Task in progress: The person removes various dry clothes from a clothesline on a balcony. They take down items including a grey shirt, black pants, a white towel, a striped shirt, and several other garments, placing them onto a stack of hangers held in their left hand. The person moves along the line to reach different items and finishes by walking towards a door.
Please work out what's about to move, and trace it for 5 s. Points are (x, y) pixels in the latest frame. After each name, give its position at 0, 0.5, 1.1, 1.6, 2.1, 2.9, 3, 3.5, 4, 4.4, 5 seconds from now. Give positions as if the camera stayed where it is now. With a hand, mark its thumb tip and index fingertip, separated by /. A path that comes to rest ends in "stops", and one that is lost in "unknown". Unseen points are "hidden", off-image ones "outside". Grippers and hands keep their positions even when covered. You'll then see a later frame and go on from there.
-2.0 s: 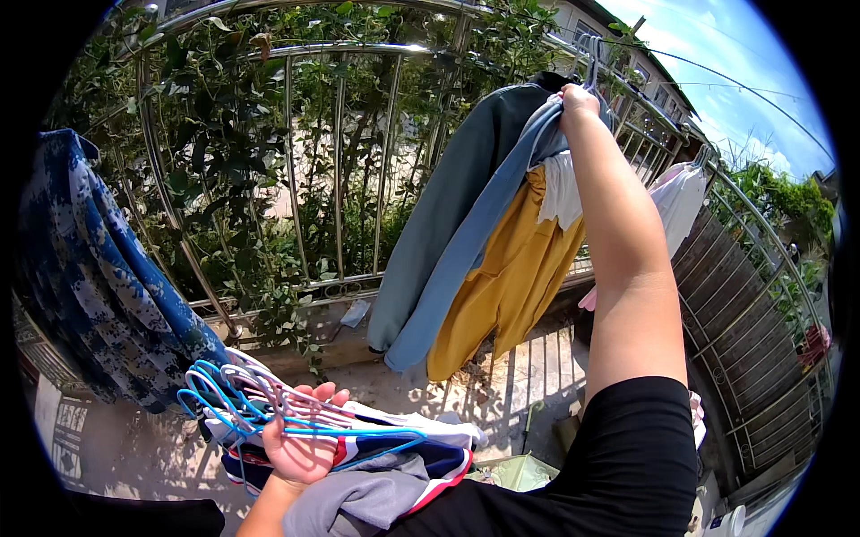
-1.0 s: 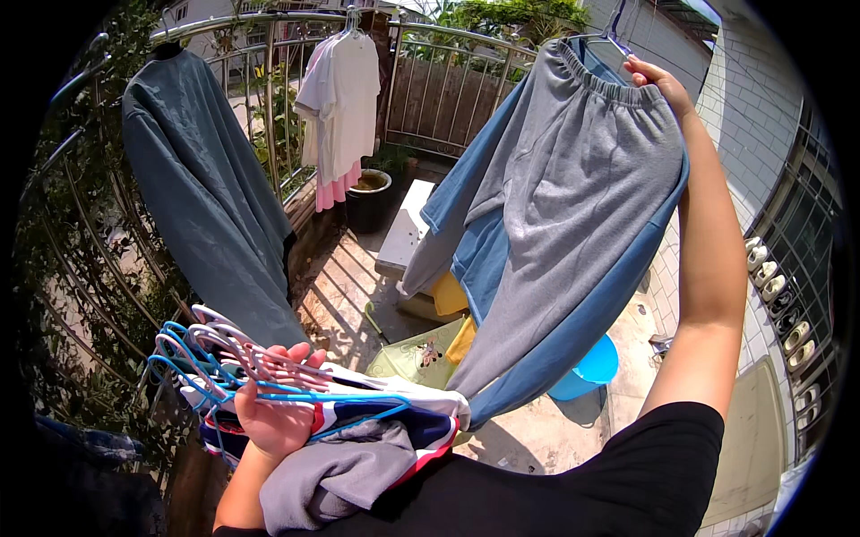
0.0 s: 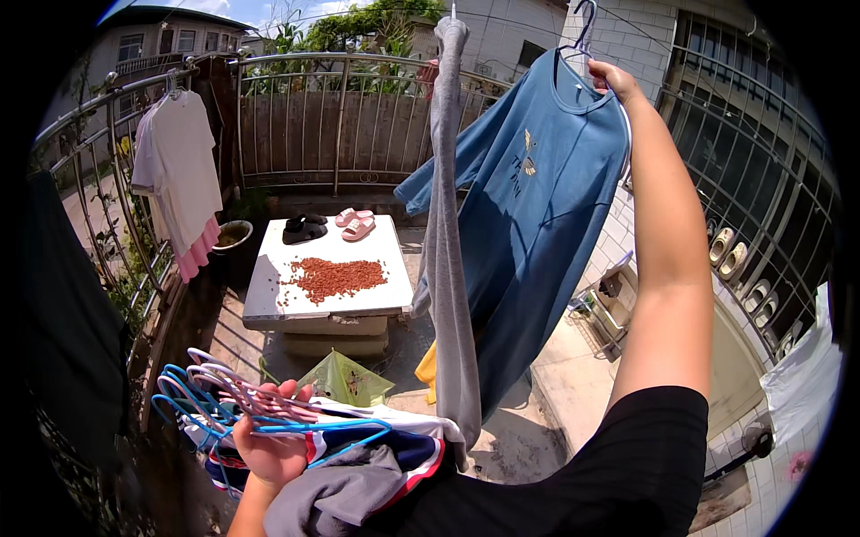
bundle of hangers and clothes: (312, 436) (376, 426) (387, 413) (385, 413) (382, 413) (377, 408) (375, 414) (380, 413) (397, 413) (479, 440) outside
blue long-sleeve shirt: (537, 222) (588, 227) (577, 212) (586, 229) (612, 228) (619, 221) stops
hanger with yellow pants and white underwear: (430, 365) (502, 324) (572, 345) (572, 345) (572, 345) (489, 365) (491, 355) (668, 300) (690, 388) (705, 468) hidden
left hand: (242, 415)/(271, 382) (286, 415)/(313, 376) (312, 391)/(340, 357) unknown
right hand: (586, 56)/(586, 66) (627, 88)/(638, 99) (534, 195)/(525, 165) (543, 202)/(558, 205) (603, 111)/(608, 107) (679, 109)/(675, 113) (703, 122)/(699, 124) (757, 193)/(755, 195) (826, 312)/(824, 314) unknown

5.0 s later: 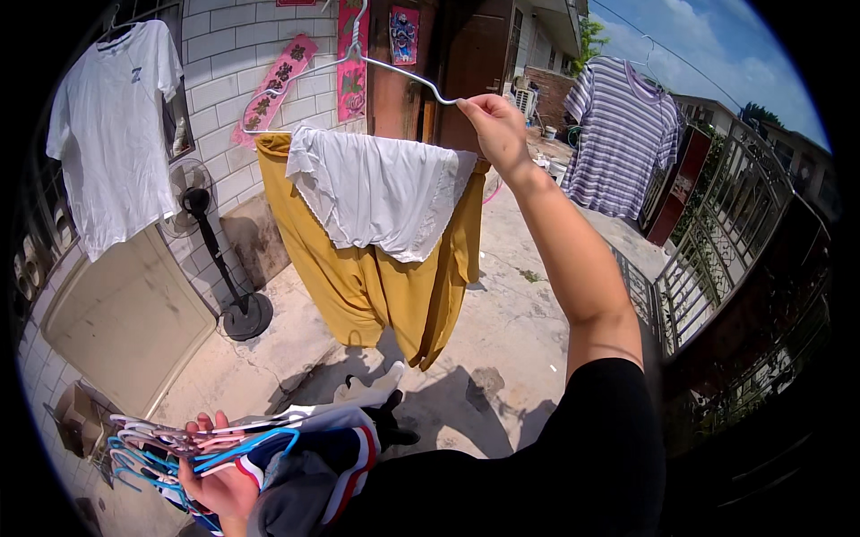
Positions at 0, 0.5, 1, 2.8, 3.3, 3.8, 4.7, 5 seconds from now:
bundle of hangers and clothes: (253, 456) (285, 336) (337, 250) (408, 163) (367, 192) (352, 277) outside outside
hanger with yellow pants and white underwear: (376, 235) (474, 228) (434, 142) (409, 92) (402, 117) hidden hidden hidden
left hand: (181, 461)/(189, 422) (232, 309)/(257, 290) (294, 233)/(311, 222) (388, 161)/(386, 154) (355, 186)/(345, 178) (335, 276)/(309, 272) outside outside
right hand: (463, 101)/(467, 108) (550, 97)/(556, 109) (520, 50)/(520, 55) (463, 32)/(468, 21) (390, 112)/(386, 101) (324, 200)/(313, 188) outside outside

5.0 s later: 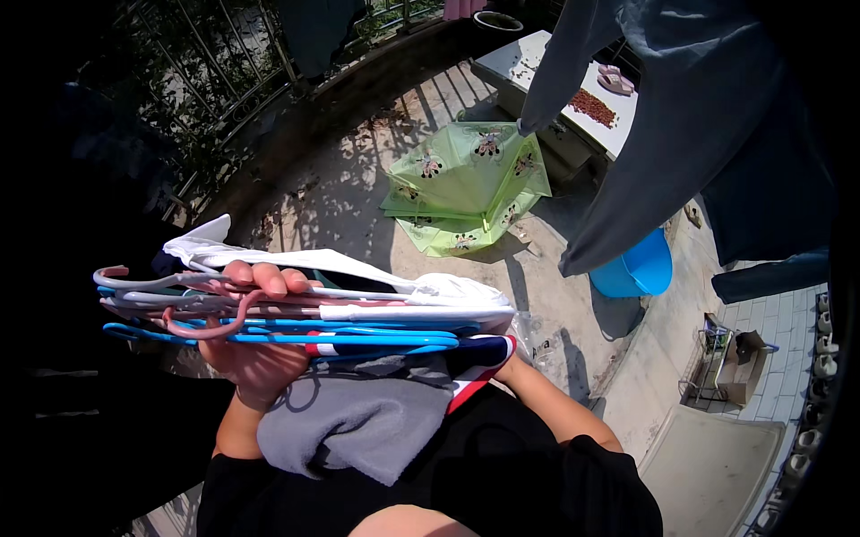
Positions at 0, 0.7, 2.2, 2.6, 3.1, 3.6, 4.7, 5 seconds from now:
bundle of hangers and clothes: (322, 329) (329, 112) (287, 58) (325, 45) (351, 31) outside outside outside
green umbrella: (464, 185) (464, 185) (540, 204) (523, 222) (545, 220) hidden hidden hidden
left hand: (197, 328)/(248, 273) (242, 79)/(263, 74) (222, 43)/(243, 35) (270, 18)/(290, 15) (304, 1)/(321, 3) outside outside outside
right hand: (467, 339)/(453, 327) (485, 143)/(483, 142) (393, 120)/(395, 122) (442, 131)/(447, 138) (445, 117)/(444, 115) (530, 58)/(526, 60) outside outside

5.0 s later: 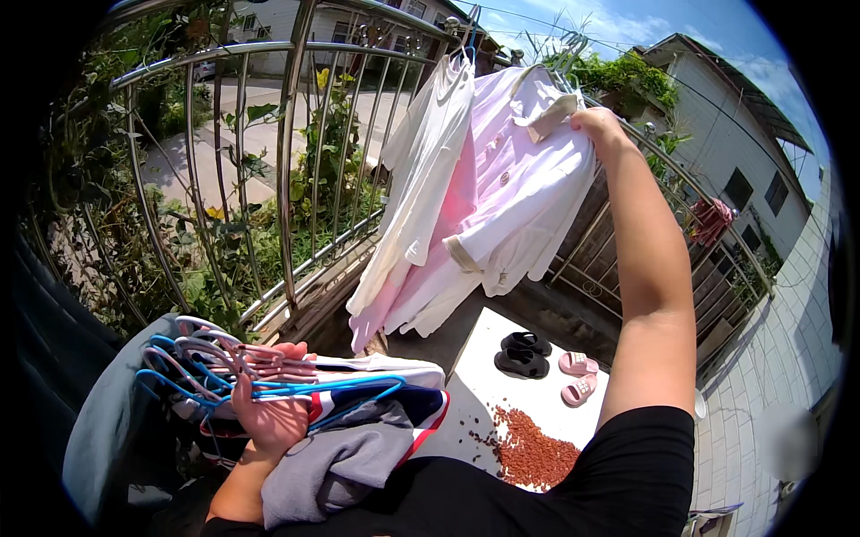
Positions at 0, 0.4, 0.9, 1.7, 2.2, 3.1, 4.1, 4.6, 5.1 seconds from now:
bundle of hangers and clothes: (312, 400) (405, 411) (447, 410) (423, 407) stops
white polo shirt with beige collar: (511, 201) (646, 285) (691, 290) (691, 290) (691, 290) (691, 290) (691, 290) (663, 319) (645, 300)
pink dress: (450, 208) (450, 208) (450, 208) (450, 208) (450, 208) (519, 225) (605, 244) (585, 267) (585, 267)
plain cream T-shirt: (419, 168) (419, 168) (419, 168) (457, 178) (469, 197) (424, 177) stops
left hand: (235, 373)/(281, 342) (326, 378)/(366, 351) (380, 373)/(415, 350) (373, 390)/(393, 359) (377, 385)/(401, 352) (364, 391)/(390, 361) (359, 384)/(382, 358) (363, 368)/(398, 351) (364, 371)/(397, 349)
right hand: (573, 123)/(573, 124) (715, 207)/(712, 200) (709, 206)/(703, 166) (521, 86)/(518, 91) (536, 90)/(529, 93) (511, 115)/(522, 103) (615, 141)/(611, 144) (710, 196)/(718, 199) (707, 212)/(709, 209)

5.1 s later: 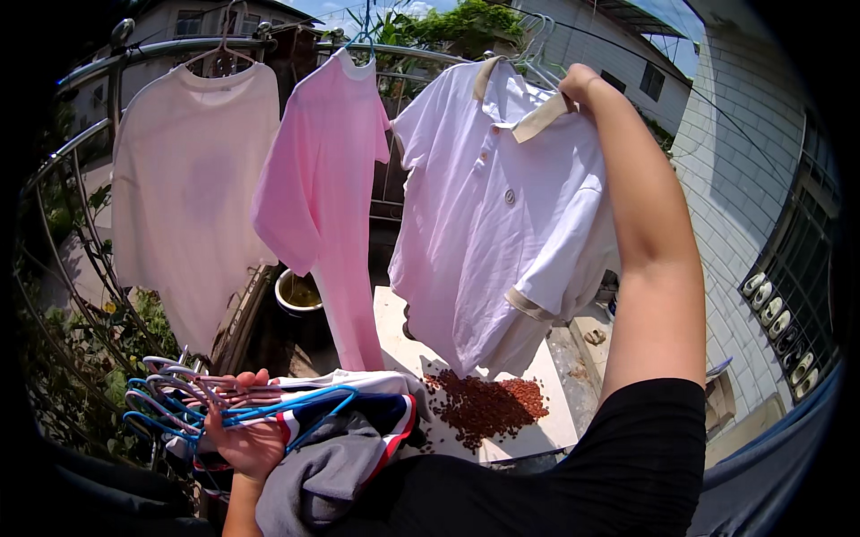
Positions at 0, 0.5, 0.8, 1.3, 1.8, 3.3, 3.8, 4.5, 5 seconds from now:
bundle of hangers and clothes: (279, 419) (281, 416) (284, 416) (309, 421) (366, 350) (785, 413) (781, 418) hidden hidden
white NEW BRIGHT T-shirt: (585, 289) (653, 181) (678, 238) (704, 415) (663, 389) hidden (778, 477) hidden hidden
white small-logo T-shirt on green hanger: hidden (655, 268) (713, 342) outside (732, 292) hidden (789, 471) hidden hidden
left hand: (207, 407)/(230, 375) (204, 408)/(229, 376) (202, 394)/(229, 365) (240, 360)/(278, 346) (295, 247)/(342, 251) (783, 380)/(801, 404) (789, 396)/(797, 418) unknown
right hand: (562, 97)/(566, 95) (685, 80)/(699, 89) (754, 113)/(763, 123) (817, 220)/(824, 234) (789, 287)/(794, 308) unknown

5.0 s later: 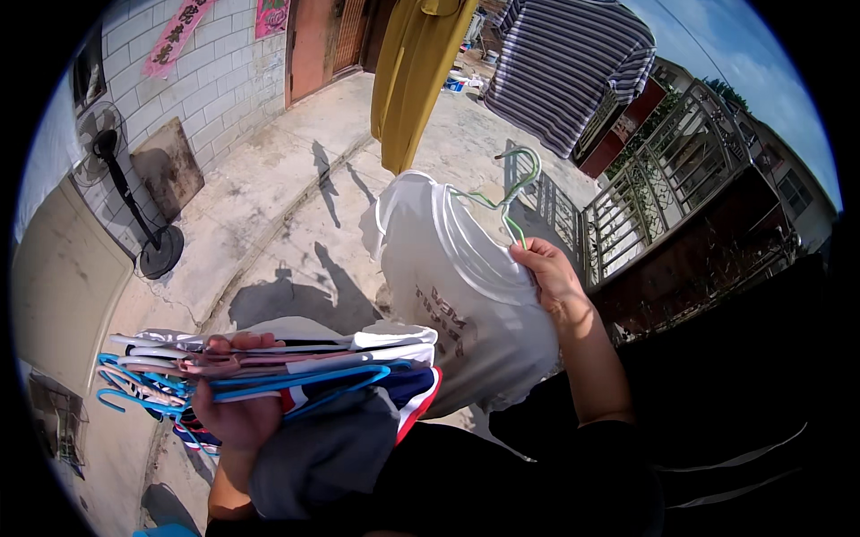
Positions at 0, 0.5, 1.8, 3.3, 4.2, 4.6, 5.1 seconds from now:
bundle of hangers and clothes: (289, 387) (474, 217) (555, 109) (542, 65) (541, 59) (538, 56) (531, 52)
white NEW BRIGHT T-shirt: (457, 302) (578, 286) (593, 154) (541, 60) (548, 62) (545, 59) (539, 55)
white small-logo T-shirt on green hanger: (490, 248) (627, 259) (602, 155) (544, 67) (551, 68) (546, 61) (534, 49)
left hand: (199, 382)/(224, 339) (437, 177)/(463, 175) (547, 88)/(552, 93) (537, 59)/(541, 61) (536, 53)/(539, 55) (533, 52)/(535, 53) (527, 48)/(529, 49)
right hand: (517, 249)/(516, 252) (636, 273)/(632, 275) (604, 154)/(603, 155) (549, 68)/(548, 70) (563, 66)/(563, 67) (553, 57)/(553, 58) (547, 42)/(546, 43)

